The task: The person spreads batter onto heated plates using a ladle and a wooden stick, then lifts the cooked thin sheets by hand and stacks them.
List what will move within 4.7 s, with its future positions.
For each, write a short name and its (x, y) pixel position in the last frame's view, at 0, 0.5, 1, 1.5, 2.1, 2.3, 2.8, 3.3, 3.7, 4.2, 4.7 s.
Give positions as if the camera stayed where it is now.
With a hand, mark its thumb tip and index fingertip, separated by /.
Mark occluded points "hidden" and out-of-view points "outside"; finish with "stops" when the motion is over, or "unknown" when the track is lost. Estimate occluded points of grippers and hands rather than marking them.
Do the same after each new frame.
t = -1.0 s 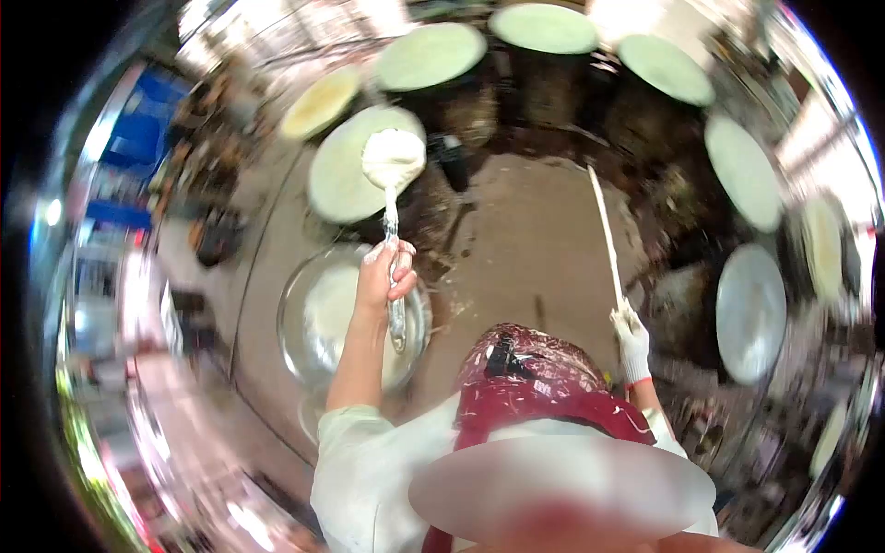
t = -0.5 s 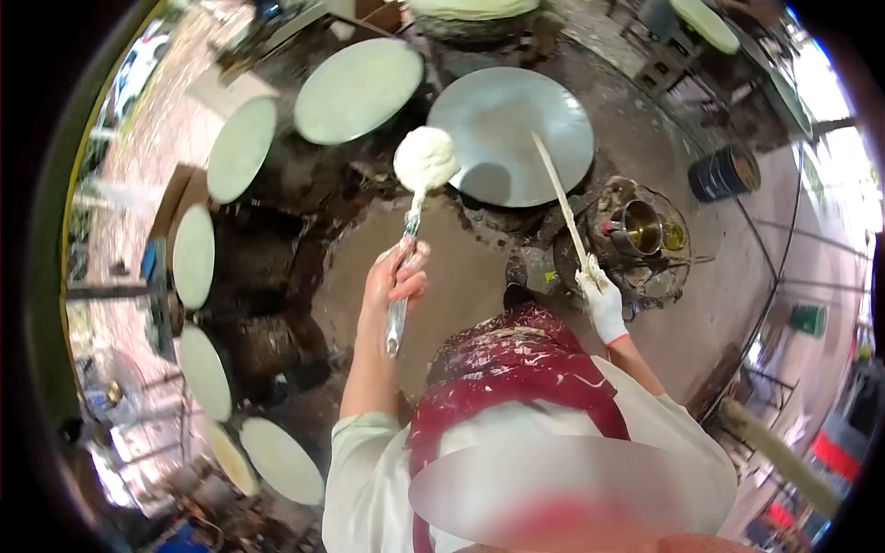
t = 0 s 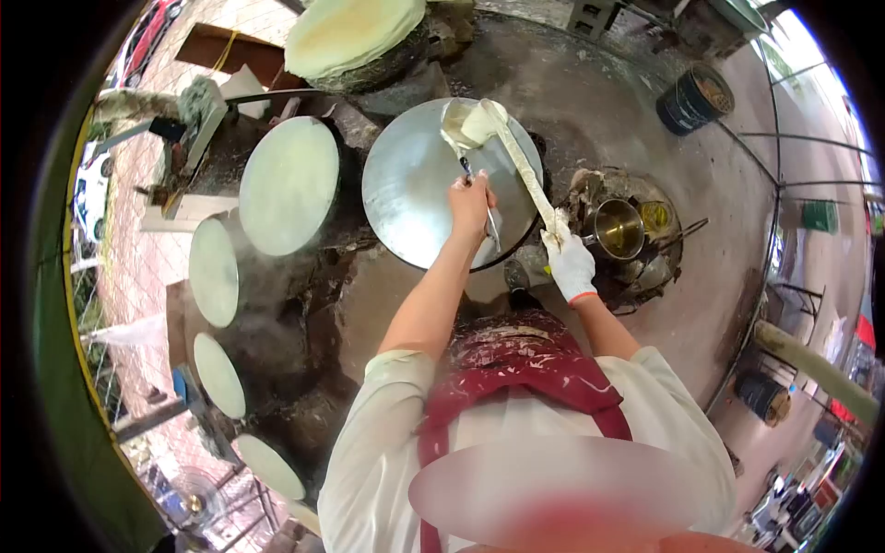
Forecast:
metal ladle: (465, 163) (322, 187) (302, 259) (320, 297) (333, 307) (336, 270) (378, 277) (324, 296) (301, 360) (327, 359) (364, 353)
long wooden spreading stick: (531, 182) (507, 177) (470, 169) (446, 176) (460, 145) (444, 192) (453, 208) (414, 252) (454, 260) (494, 239) (515, 225)
left hand: (480, 174)/(483, 183) (346, 215)/(349, 212) (323, 281)/(330, 284) (342, 313)/(349, 314) (353, 315)/(359, 322) (355, 283)/(354, 290) (383, 310)/(376, 309) (349, 333)/(351, 334) (320, 376)/(325, 377) (352, 373)/(355, 382) (390, 369)/(396, 369)
right hand: (547, 239)/(560, 222) (508, 233)/(518, 223) (492, 216)/(495, 208) (498, 203)/(495, 196) (502, 167)/(497, 162) (507, 191)/(499, 187) (515, 209)/(505, 202) (415, 279)/(414, 287) (443, 276)/(449, 284) (493, 265)/(503, 272) (534, 251)/(539, 247)

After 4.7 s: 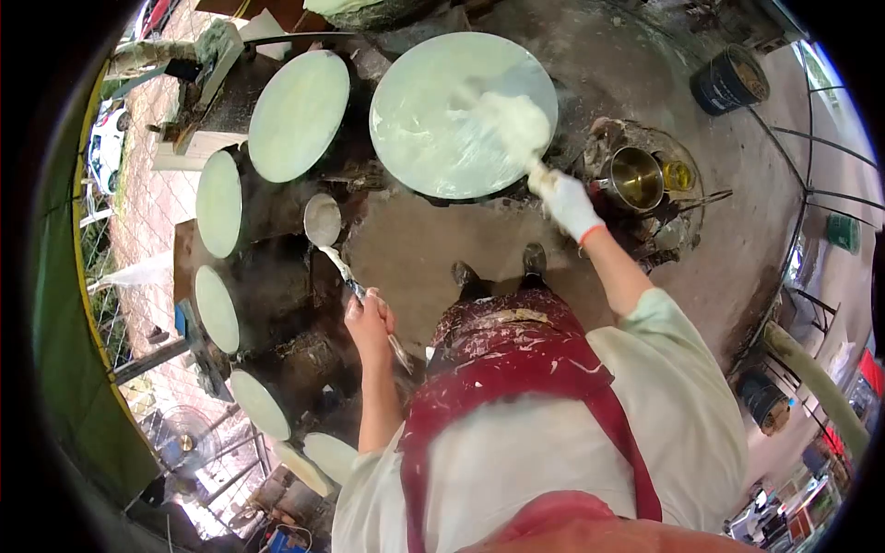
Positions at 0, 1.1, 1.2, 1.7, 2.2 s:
metal ladle: (344, 271) (367, 243) (366, 246) (407, 115) (413, 164)
long wooden spreading stick: (523, 155) (549, 142) (556, 139) (513, 141) (513, 159)
left hand: (371, 291)/(378, 292) (392, 264)/(400, 267) (391, 266)/(400, 269) (422, 129)/(422, 138) (425, 169)/(423, 174)
right hand: (541, 183)/(548, 183) (569, 184)/(566, 173) (570, 184)/(566, 179) (551, 192)/(551, 174) (515, 200)/(518, 187)

